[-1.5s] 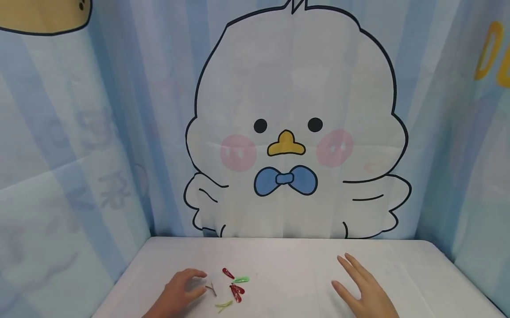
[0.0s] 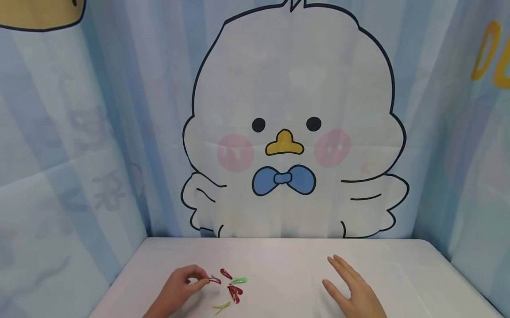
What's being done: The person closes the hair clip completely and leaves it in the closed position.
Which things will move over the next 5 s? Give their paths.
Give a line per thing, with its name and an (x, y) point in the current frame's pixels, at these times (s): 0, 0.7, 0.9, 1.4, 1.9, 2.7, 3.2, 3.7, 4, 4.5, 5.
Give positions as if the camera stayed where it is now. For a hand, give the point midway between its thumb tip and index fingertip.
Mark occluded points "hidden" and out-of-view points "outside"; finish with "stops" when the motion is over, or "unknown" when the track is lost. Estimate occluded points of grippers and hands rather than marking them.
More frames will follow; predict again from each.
red snap hair clip: (214, 280) (234, 277) (242, 280) (259, 279) (268, 279) (277, 278) (276, 282) (275, 283) (278, 283) (279, 283) (291, 272)
left hand: (211, 277) (230, 274) (238, 275) (253, 274) (261, 273) (273, 273) (273, 277) (272, 279) (271, 278) (274, 278) (252, 271)
right hand: (324, 266) (316, 264) (313, 264) (304, 267) (292, 270) (284, 275) (281, 276) (281, 279) (278, 280) (282, 281) (295, 272)

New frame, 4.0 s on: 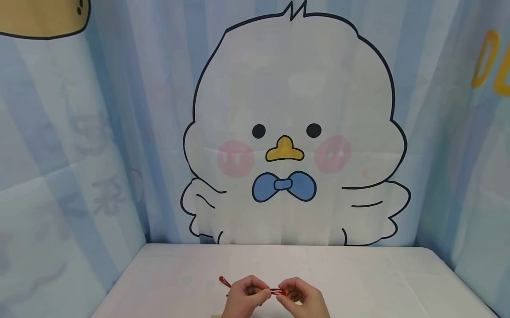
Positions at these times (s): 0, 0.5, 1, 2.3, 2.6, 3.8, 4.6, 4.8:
red snap hair clip: (277, 292) (279, 292) (291, 279) (316, 284) (317, 285) (319, 287) stops
yellow snap hair clip: (217, 316) (217, 316) (217, 316) (217, 316) (221, 315) (221, 305) (246, 284) (255, 283)
left hand: (270, 286) (273, 286) (251, 279) (217, 303) (216, 307) (217, 303) (242, 280) (248, 279)
right hand: (278, 288) (282, 290) (295, 280) (321, 281) (322, 283) (323, 278) (313, 272) (308, 272)

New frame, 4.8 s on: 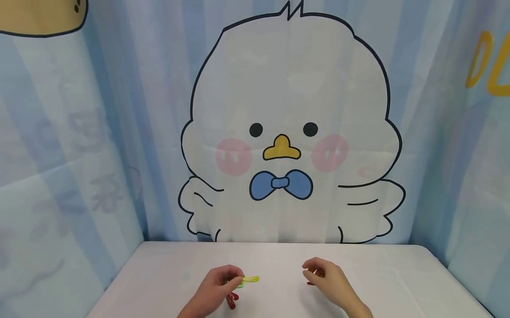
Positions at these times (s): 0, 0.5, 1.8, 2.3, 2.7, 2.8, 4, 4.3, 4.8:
yellow snap hair clip: (251, 279) (266, 279) (272, 286) (270, 287) (273, 287) (273, 287) (291, 283) (301, 284) (315, 287)
left hand: (245, 276) (260, 274) (269, 282) (267, 284) (267, 283) (267, 283) (244, 283) (231, 282) (227, 284)
right hand: (304, 269) (291, 271) (276, 280) (274, 283) (274, 284) (274, 284) (295, 284) (305, 284) (318, 287)

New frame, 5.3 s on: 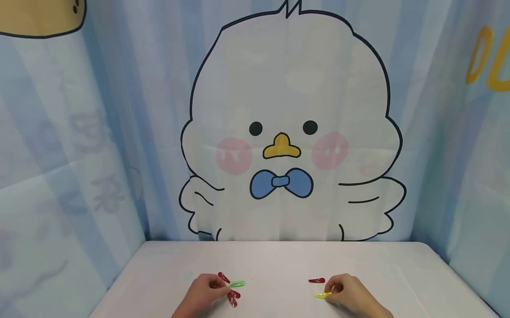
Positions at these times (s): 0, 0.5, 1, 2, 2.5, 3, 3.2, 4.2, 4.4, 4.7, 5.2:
red snap hair clip: (232, 299) (231, 299) (228, 289) (255, 280) (264, 281) (268, 285) (268, 286) (267, 284) (268, 283) (267, 283) (271, 278)
left hand: (230, 286) (229, 287) (229, 280) (250, 269) (259, 273) (263, 281) (263, 282) (263, 280) (263, 279) (263, 278) (249, 268)
right hand: (326, 293) (326, 292) (323, 283) (289, 278) (273, 281) (276, 282) (274, 282) (274, 281) (272, 281) (269, 281) (275, 278)

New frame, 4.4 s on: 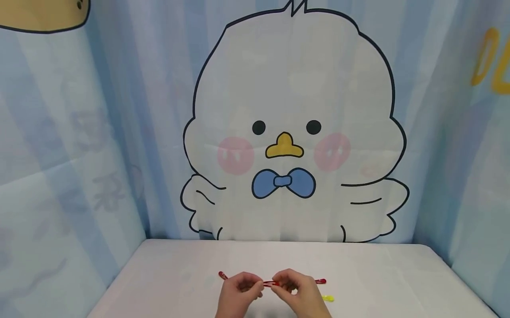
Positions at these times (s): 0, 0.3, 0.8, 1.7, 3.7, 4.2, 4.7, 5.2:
red snap hair clip: (270, 284) (269, 283) (273, 279) (292, 279) hidden (329, 313) stops
red snap hair clip: (236, 294) (236, 294) (236, 294) (236, 294) (233, 293) (232, 284) (237, 275) (246, 271)
left hand: (264, 280) (264, 278) (250, 268) (223, 273) (228, 288) (227, 283) (232, 272) (242, 267)
right hand: (274, 282) (271, 282) (277, 279) (298, 279) unknown

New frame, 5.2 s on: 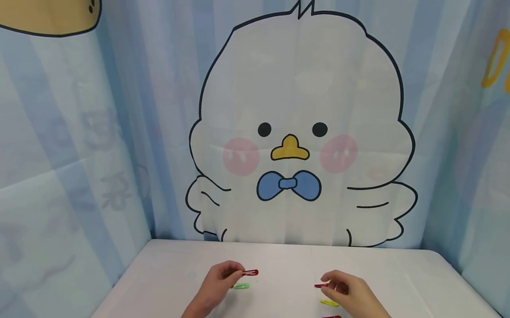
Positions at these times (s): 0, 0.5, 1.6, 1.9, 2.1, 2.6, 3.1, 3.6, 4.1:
red snap hair clip: (250, 273) (259, 275) (277, 283) (278, 282) (278, 282) (277, 283) (276, 281) (279, 283) (281, 280)
left hand: (247, 269) (255, 269) (273, 276) (274, 277) (275, 278) (274, 280) (273, 278) (274, 278) (257, 268)
right hand: (321, 283) (311, 276) (282, 280) (283, 279) (284, 278) (283, 279) (280, 278) (280, 281) (285, 280)

